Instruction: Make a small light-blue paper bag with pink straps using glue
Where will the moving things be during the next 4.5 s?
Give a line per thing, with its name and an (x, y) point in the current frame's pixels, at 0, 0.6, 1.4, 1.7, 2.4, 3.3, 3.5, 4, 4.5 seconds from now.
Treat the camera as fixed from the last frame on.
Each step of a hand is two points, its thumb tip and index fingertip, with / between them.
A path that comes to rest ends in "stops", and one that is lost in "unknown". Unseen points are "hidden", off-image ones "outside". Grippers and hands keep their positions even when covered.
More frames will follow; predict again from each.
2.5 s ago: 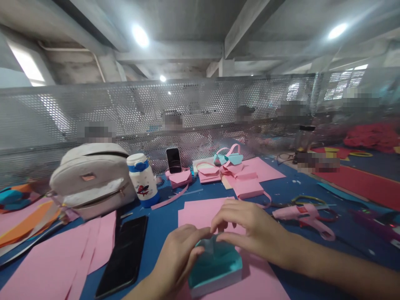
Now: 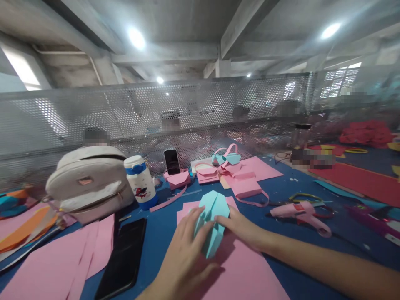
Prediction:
light-blue paper bag: (211, 221) (210, 219) (220, 238) (219, 237) (219, 238) (210, 225) (211, 227) (202, 221) (202, 212)
left hand: (213, 252)/(213, 222) (193, 230)/(196, 231) (213, 266)/(224, 252) (212, 266)/(223, 252) (204, 264)/(216, 255) (199, 241)/(207, 240) (194, 232)/(203, 219) (194, 227)/(194, 211) (196, 229)/(195, 210)
right hand: (212, 218)/(207, 208) (225, 206)/(241, 221) (250, 241)/(239, 237) (247, 242)/(234, 238) (247, 245)/(229, 242) (229, 228)/(219, 226) (229, 231)/(215, 227) (218, 221)/(218, 224) (222, 232)/(211, 228)

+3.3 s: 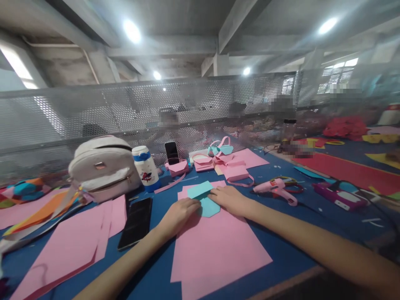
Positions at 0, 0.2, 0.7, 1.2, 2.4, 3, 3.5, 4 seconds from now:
light-blue paper bag: (204, 197) (204, 198) (198, 196) (198, 188) (204, 208) (208, 215) (210, 225) (206, 210)
left hand: (195, 207)/(201, 208) (191, 201)/(198, 192) (191, 200)/(191, 188) (193, 202)/(191, 188) (185, 180)/(189, 178) (205, 214)/(201, 213) (207, 214)/(205, 214) (204, 208)/(202, 208)
right hand: (218, 200)/(211, 199) (219, 201)/(207, 199) (210, 194)/(210, 197) (213, 202)/(204, 199) (208, 194)/(207, 188) (209, 211)/(205, 203) (212, 222)/(212, 219) (210, 206)/(211, 203)

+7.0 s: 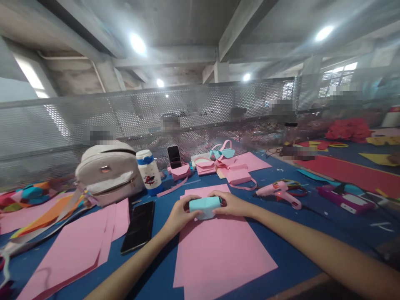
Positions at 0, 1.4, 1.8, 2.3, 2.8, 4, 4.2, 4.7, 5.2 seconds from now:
light-blue paper bag: (204, 208) (204, 205) (205, 207) (206, 213) (207, 214) (213, 220) (213, 216) stops
left hand: (201, 212)/(201, 200) (201, 203)/(200, 196) (201, 205)/(202, 199) (202, 205)/(203, 202) (201, 204)/(203, 205) (207, 205)/(208, 210) (207, 204)/(209, 206) (210, 208)/(214, 203) (209, 205)/(216, 205)
right hand: (212, 215)/(207, 202) (210, 209)/(205, 191) (210, 208)/(206, 197) (211, 203)/(207, 199) (211, 201)/(208, 200) (210, 206)/(212, 208) (212, 204)/(212, 206) (208, 205)/(210, 205) (208, 201)/(212, 204)

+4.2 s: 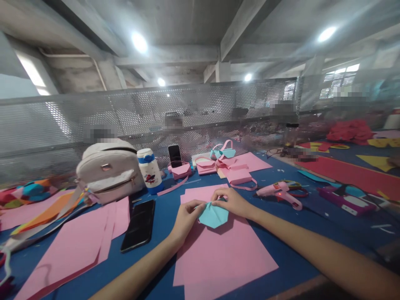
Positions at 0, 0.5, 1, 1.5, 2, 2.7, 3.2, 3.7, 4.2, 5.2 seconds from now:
light-blue paper bag: (214, 216) (217, 217) (217, 216) (212, 211) (210, 213) (216, 215) (222, 219) (222, 220) (223, 219) (214, 198)
left hand: (208, 203)/(209, 206) (211, 207)/(215, 203) (209, 204)/(216, 204) (207, 203)/(210, 211) (207, 203)/(201, 218) (211, 228)/(207, 190) (211, 225)/(215, 201) (206, 221)/(216, 209) (206, 222)/(217, 210) (202, 205)/(206, 201)
right hand: (212, 203)/(212, 206) (209, 204)/(210, 205) (208, 200)/(213, 203) (212, 199)/(215, 201) (213, 198)/(217, 201) (216, 188)/(217, 192) (213, 198)/(213, 199) (212, 197)/(221, 203) (212, 197)/(222, 203) (218, 197)/(216, 197)

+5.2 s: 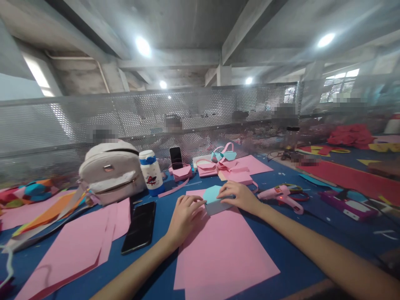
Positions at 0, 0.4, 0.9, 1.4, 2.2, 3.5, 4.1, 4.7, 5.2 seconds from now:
light-blue paper bag: (216, 200) (216, 196) (215, 194) stops
left hand: (203, 207)/(207, 203) (205, 206)/(210, 202) (204, 206)/(211, 199) (204, 200)/(211, 196) (204, 197)/(203, 196) (208, 199)/(210, 202) (207, 199)/(206, 195) (210, 198)/(210, 200) (208, 198)/(209, 202)
right hand: (219, 200)/(217, 200) (226, 195)/(223, 196) (226, 195)/(221, 197) (218, 197)/(214, 197) (216, 196)/(213, 197) (216, 197)/(213, 197) (216, 197)/(215, 198) (216, 196)/(214, 197) (218, 195)/(218, 198)

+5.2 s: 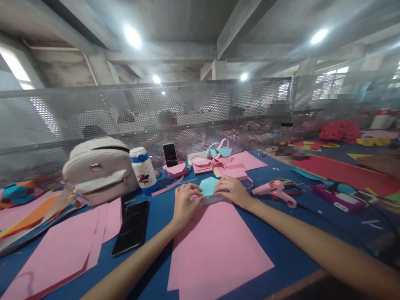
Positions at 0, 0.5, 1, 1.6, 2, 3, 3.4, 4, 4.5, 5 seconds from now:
light-blue paper bag: (210, 189) (211, 188) (211, 190) (210, 190) (209, 192) (207, 192) (209, 194) (209, 193) (207, 193) (212, 200)
left hand: (203, 195)/(204, 199) (202, 196)/(208, 197) (208, 192)/(209, 197) (208, 192)/(210, 197) (205, 193)/(205, 198) (199, 193)/(203, 198) (208, 195)/(209, 200) (196, 194)/(199, 198) (194, 194)/(194, 196) (210, 199)/(201, 180)
right hand: (212, 192)/(213, 196) (214, 193)/(214, 193) (214, 192)/(214, 194) (211, 192)/(213, 195) (213, 192)/(214, 193) (212, 193)/(212, 194) (211, 195)/(212, 197) (213, 192)/(217, 195) (213, 192)/(218, 196) (217, 186)/(215, 182)

